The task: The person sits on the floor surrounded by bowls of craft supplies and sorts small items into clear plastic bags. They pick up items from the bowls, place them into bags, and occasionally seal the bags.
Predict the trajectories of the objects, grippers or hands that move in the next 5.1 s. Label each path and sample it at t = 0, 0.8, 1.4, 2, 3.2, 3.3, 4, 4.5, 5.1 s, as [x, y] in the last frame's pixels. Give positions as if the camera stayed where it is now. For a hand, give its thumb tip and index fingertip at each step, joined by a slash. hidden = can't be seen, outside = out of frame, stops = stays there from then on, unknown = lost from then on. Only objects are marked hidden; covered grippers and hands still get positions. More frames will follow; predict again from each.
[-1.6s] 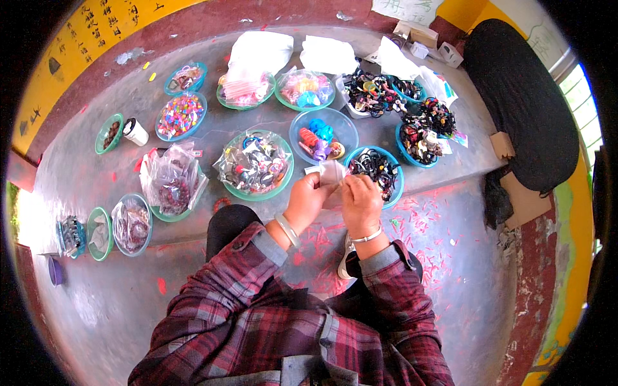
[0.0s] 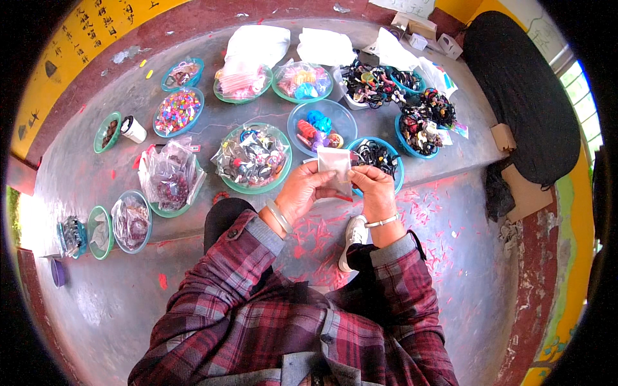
stack of small clear plastic bags with red strips: [334, 174] [335, 172] [335, 172] [333, 172] [314, 177] stops
single clear plastic bag with a red strip: hidden hidden [353, 169] [367, 162] [377, 157] [376, 156] [354, 166] [308, 194] [323, 195]
left hand: [330, 171]/[338, 164] [330, 169]/[337, 169] [332, 173]/[338, 176] [330, 173]/[334, 176] [309, 176]/[310, 176] [304, 180]/[306, 179] [331, 160]/[342, 167] [305, 198]/[309, 201] [318, 195]/[320, 199]
right hand: [352, 172]/[350, 170] [361, 167]/[356, 167] [362, 165]/[358, 165] [381, 159]/[378, 160] [401, 160]/[396, 159] [399, 160]/[394, 160] [365, 166]/[360, 169] outside outside

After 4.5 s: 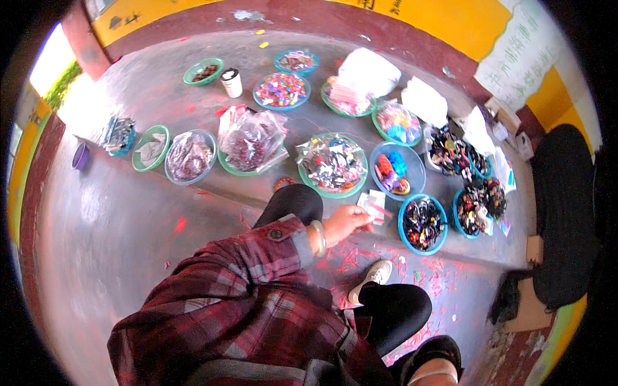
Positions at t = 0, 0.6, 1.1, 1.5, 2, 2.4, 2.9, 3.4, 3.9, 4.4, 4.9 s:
single clear plastic bag with a red strip: [374, 216] [384, 224] [384, 227] [386, 212] [408, 193] [411, 197] [403, 191] [412, 199] [416, 194] [424, 202] [411, 194]
left hand: [370, 218]/[371, 222] [380, 221]/[379, 226] [381, 221]/[380, 226] [388, 202]/[391, 207] [405, 191]/[408, 195] [404, 196]/[404, 199] [401, 193]/[406, 200] [404, 195]/[407, 202] [403, 203]/[401, 206] [408, 213]/[407, 205] [400, 194]/[400, 197]
right hand: outside outside outside [486, 360]/[494, 342] [426, 204]/[417, 201] [417, 210]/[415, 208] [404, 211]/[407, 202] [418, 214]/[415, 212] [417, 208]/[421, 208] [415, 207]/[410, 204] [411, 208]/[407, 208]

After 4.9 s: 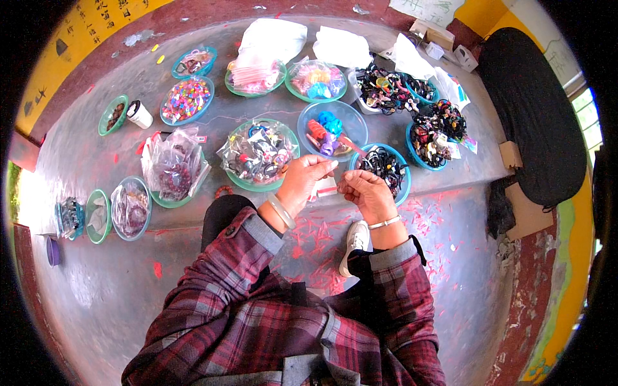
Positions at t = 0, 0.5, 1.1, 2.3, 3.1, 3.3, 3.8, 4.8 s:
single clear plastic bag with a red strip: [346, 159] [347, 159] [347, 156] [333, 161] [321, 158] [329, 164] [341, 161] [343, 168]
left hand: [332, 164]/[335, 166] [336, 167]/[335, 169] [337, 167]/[337, 168] [344, 175]/[347, 177] [331, 167]/[337, 174] [340, 174]/[342, 176] [339, 177]/[340, 176] [337, 171]/[344, 168]
right hand: [351, 175]/[346, 176] [346, 178]/[345, 178] [350, 180]/[347, 178] [353, 179]/[360, 182] [345, 185]/[356, 181] [351, 180]/[355, 179] [351, 182]/[351, 180] [347, 191]/[348, 188]

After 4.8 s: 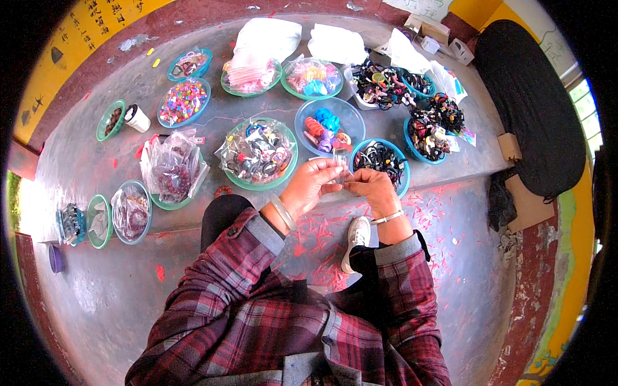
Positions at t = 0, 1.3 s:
left hand: [335, 167]/[343, 164] [341, 179]/[346, 173]
right hand: [347, 187]/[347, 183] [351, 179]/[350, 171]

